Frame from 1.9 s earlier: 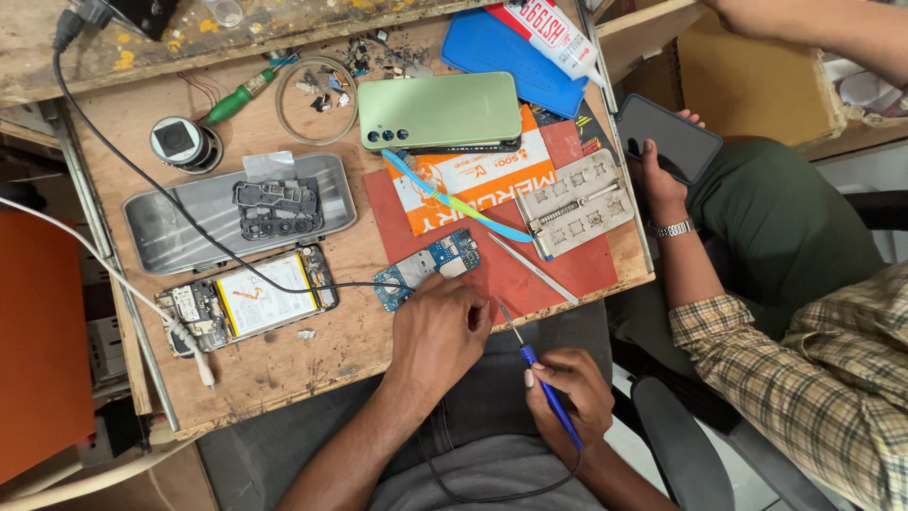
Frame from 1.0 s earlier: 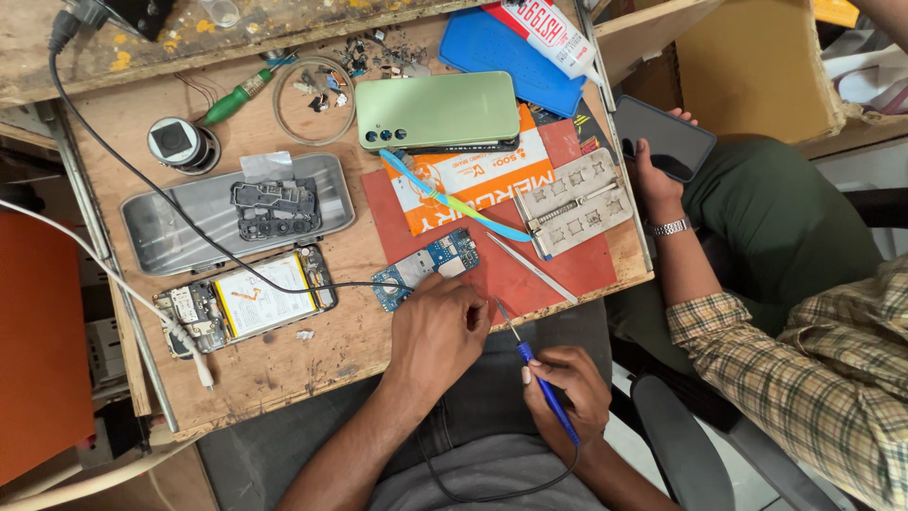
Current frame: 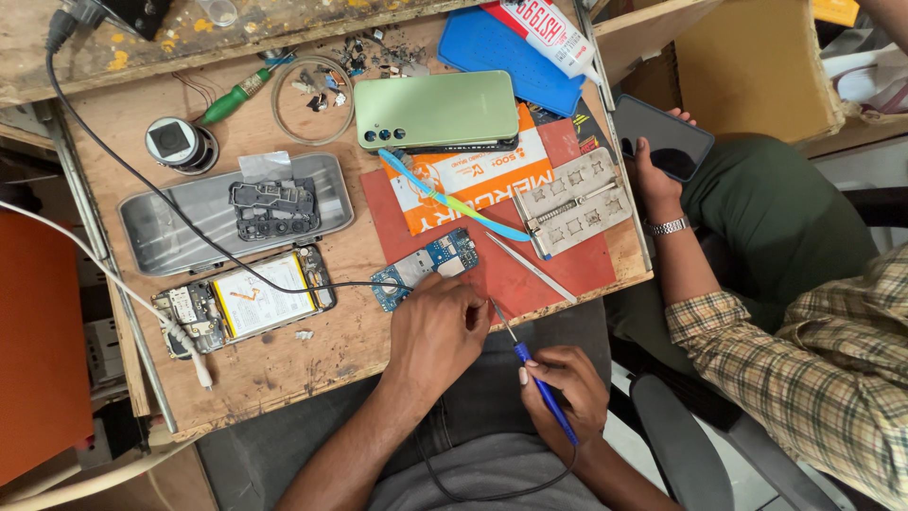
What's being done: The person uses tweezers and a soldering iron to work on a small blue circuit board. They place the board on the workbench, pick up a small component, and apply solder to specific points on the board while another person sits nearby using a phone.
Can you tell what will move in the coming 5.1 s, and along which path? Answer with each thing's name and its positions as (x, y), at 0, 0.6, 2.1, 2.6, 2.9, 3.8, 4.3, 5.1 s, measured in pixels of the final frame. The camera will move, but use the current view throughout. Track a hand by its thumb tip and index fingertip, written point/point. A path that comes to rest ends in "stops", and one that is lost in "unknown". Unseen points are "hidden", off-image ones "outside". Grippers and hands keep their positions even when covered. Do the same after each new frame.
blue soldering iron: (533, 372) (533, 371) (531, 371) (533, 370) (537, 368) (541, 373) (552, 363) (547, 349)
right hand: (520, 368)/(533, 366) (519, 367)/(531, 365) (520, 367)/(530, 364) (520, 366)/(533, 364) (523, 365)/(536, 363) (537, 361)/(548, 365) (548, 359)/(557, 358) (540, 347)/(544, 340)

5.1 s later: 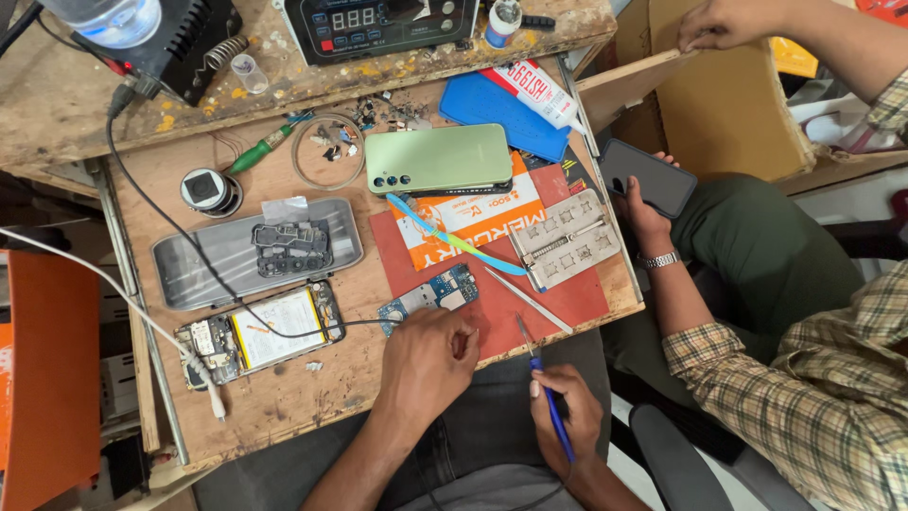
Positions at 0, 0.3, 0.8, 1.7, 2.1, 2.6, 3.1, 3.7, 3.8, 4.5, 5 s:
blue soldering iron: (545, 386) (563, 379) (569, 329) (549, 365) (541, 373) (538, 374) (531, 377) (525, 373) stops
small solder wire spool with green label: hidden hidden (452, 364) (414, 352) stops
left hand: (472, 336)/(461, 343) (472, 334)/(461, 338) (485, 350)/(479, 349) (448, 320)/(446, 315) stops
right hand: (539, 384)/(542, 377) (544, 392)/(545, 363) (495, 366)/(521, 342) (545, 376)/(555, 357) (532, 376)/(557, 364) (531, 374)/(552, 366) (525, 378)/(545, 367) (521, 371)/(538, 363) (521, 370)/(537, 362) (523, 370)/(540, 361) (520, 368)/(533, 357)

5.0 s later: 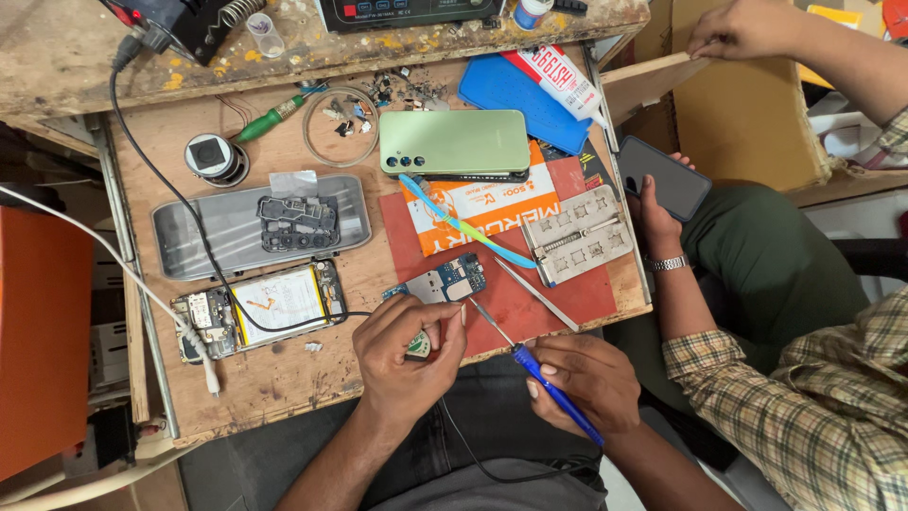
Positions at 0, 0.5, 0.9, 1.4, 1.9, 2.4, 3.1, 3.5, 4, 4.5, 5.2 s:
blue soldering iron: (535, 372) (536, 370) (538, 369) (545, 364) (556, 346) (559, 339) (557, 333) (555, 330) (573, 322) (574, 336) (569, 327)
small blue circuit board: (436, 284) (436, 284) (436, 284) (436, 284) (446, 294) (449, 299) (440, 297) (454, 316) (459, 324) (450, 316) (450, 316)
small solder wire spool with green label: (417, 343) (418, 343) (418, 344) (417, 343) (419, 325) (422, 321) hidden hidden hidden (441, 361) hidden
left hand: (458, 312)/(454, 307) (458, 312)/(455, 307) (459, 313)/(455, 308) (458, 312)/(455, 307) (448, 305)/(442, 302) (440, 313)/(432, 313) (434, 318)/(424, 319) (447, 333)/(440, 333) (459, 318)/(452, 319) (482, 348)/(478, 341) (496, 360)/(488, 353)
right hand: (531, 370)/(547, 359) (532, 368)/(549, 360) (534, 367)/(551, 359) (538, 364)/(558, 354) (551, 348)/(568, 338) (555, 341)/(568, 331) (553, 333)/(569, 324) (550, 332)/(565, 321) (571, 327)/(583, 316) (511, 356)/(534, 342) (511, 341)/(531, 338)

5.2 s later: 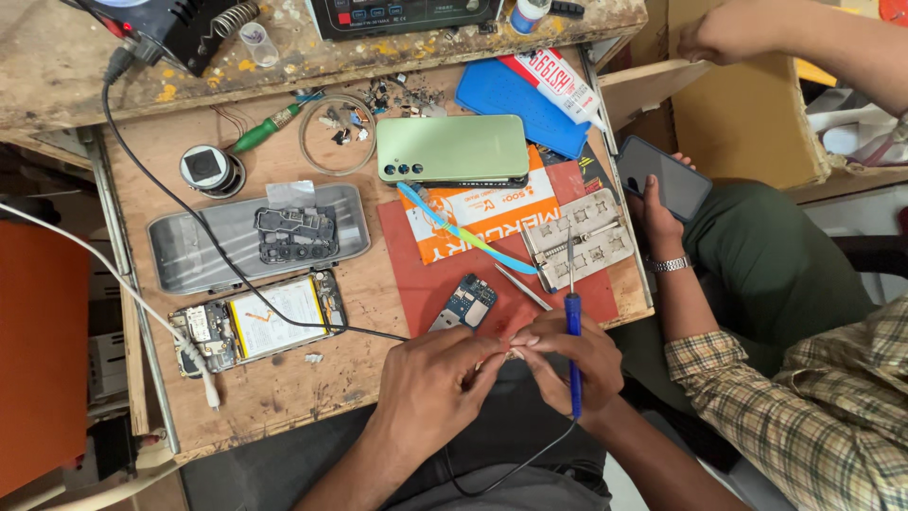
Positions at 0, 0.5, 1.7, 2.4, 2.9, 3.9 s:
blue soldering iron: (573, 326) (579, 315) (566, 310) (546, 316) (547, 300) (542, 307)
small blue circuit board: (454, 319) (454, 319) (460, 325) (450, 338) stops
left hand: (501, 361)/(494, 355) (505, 356)/(499, 348) (439, 357)/(436, 351) (441, 328)/(437, 331) (442, 306)/(436, 306) (444, 305)/(439, 301)
right hand: (516, 342)/(536, 339) (522, 342)/(544, 331) (514, 336)/(530, 314) (513, 336)/(507, 313) (573, 345)/(537, 289) (536, 315)/(546, 295)

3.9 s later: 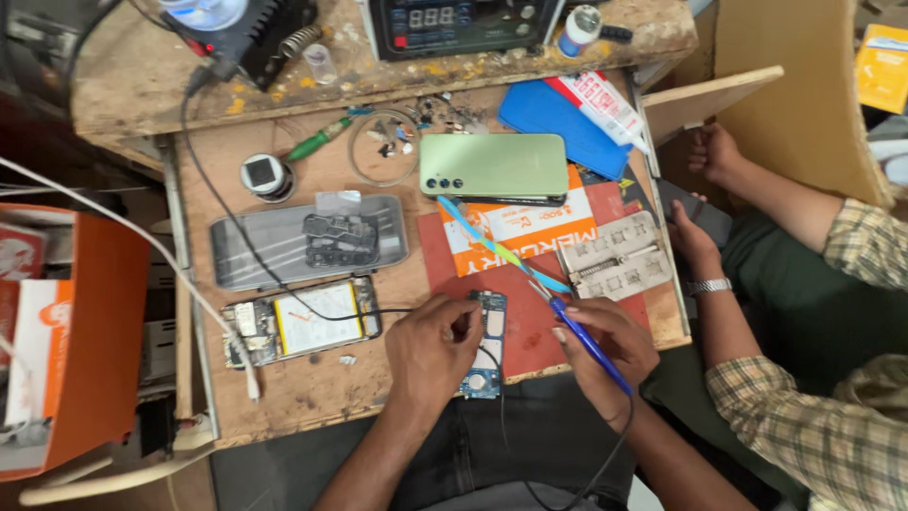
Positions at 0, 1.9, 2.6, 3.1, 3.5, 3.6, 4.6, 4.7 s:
blue soldering iron: (570, 324) hidden hidden hidden hidden hidden (554, 299) (555, 302)
small blue circuit board: (484, 345) hidden hidden hidden hidden hidden (457, 326) (461, 328)

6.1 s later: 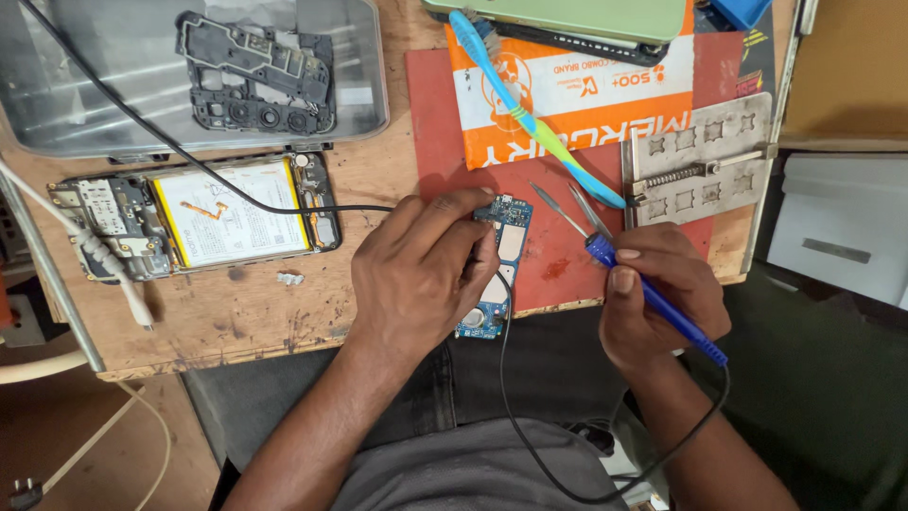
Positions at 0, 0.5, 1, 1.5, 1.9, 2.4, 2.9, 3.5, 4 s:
right hand: (619, 262)/(635, 254) (613, 259)/(641, 259) (613, 254)/(635, 262) (602, 252)/(622, 259) (596, 251)/(618, 258) stops

